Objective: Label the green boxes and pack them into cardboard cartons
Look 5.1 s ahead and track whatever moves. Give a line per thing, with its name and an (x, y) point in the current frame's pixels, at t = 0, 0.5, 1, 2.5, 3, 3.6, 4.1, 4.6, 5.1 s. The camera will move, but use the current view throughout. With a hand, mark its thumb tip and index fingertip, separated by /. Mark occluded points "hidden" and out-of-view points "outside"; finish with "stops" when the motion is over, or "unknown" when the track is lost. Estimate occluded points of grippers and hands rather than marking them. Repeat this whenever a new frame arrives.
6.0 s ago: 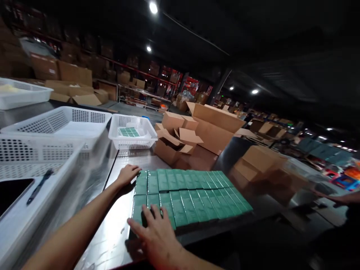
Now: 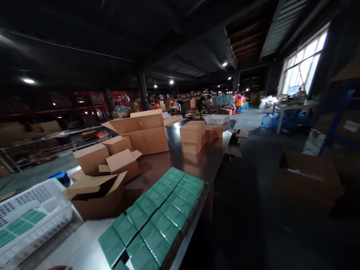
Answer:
pair of green boxes: (118, 256) (118, 256) (116, 259) outside outside outside stops
pair of green boxes: (132, 238) (132, 238) (132, 238) (132, 238) (132, 238) (130, 235) outside outside outside

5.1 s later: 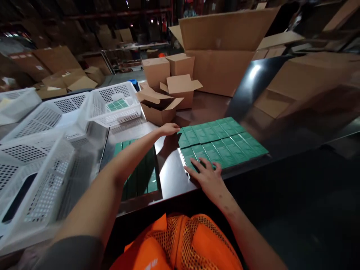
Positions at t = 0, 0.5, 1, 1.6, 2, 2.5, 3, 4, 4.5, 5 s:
pair of green boxes: (185, 147) (156, 156) (160, 155) (165, 162) stops
pair of green boxes: (196, 145) (196, 145) (196, 145) (181, 155) (166, 155) (171, 141) stops
pair of green boxes: (206, 143) (206, 143) (206, 143) (206, 143) (206, 143) (207, 144) (174, 156) (178, 159) stops
pair of green boxes: (216, 140) (216, 140) (216, 140) (216, 140) (216, 140) (216, 140) (216, 140) (213, 148) (180, 154) (189, 154)
left hand: (180, 130)/(178, 128) (161, 139)/(158, 137) (166, 137)/(160, 136) (179, 133)/(176, 132) (168, 138)/(162, 137) (199, 129)/(196, 127) (175, 137)/(170, 134) (206, 130)/(202, 127) (180, 137)/(176, 133) unknown
right hand: (198, 173)/(186, 168) (165, 188)/(163, 174) (170, 189)/(169, 171) (195, 179)/(186, 168) (175, 185)/(170, 172) (229, 172)/(210, 161) (183, 183)/(181, 168) (229, 169)/(218, 161) (185, 181)/(185, 163) (195, 182)/(201, 161)

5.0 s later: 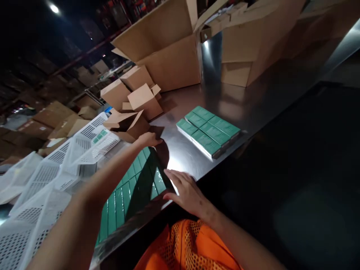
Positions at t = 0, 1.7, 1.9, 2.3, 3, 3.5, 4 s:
pair of green boxes: (204, 126) (203, 126) (203, 130) (201, 138) (165, 158) (163, 155) (170, 152)
right hand: (167, 191)/(165, 169) (224, 146)/(210, 143) (212, 152)/(200, 150) (198, 168)/(197, 164) (183, 178)/(182, 167) (178, 176)/(175, 166) (205, 159)/(210, 144)

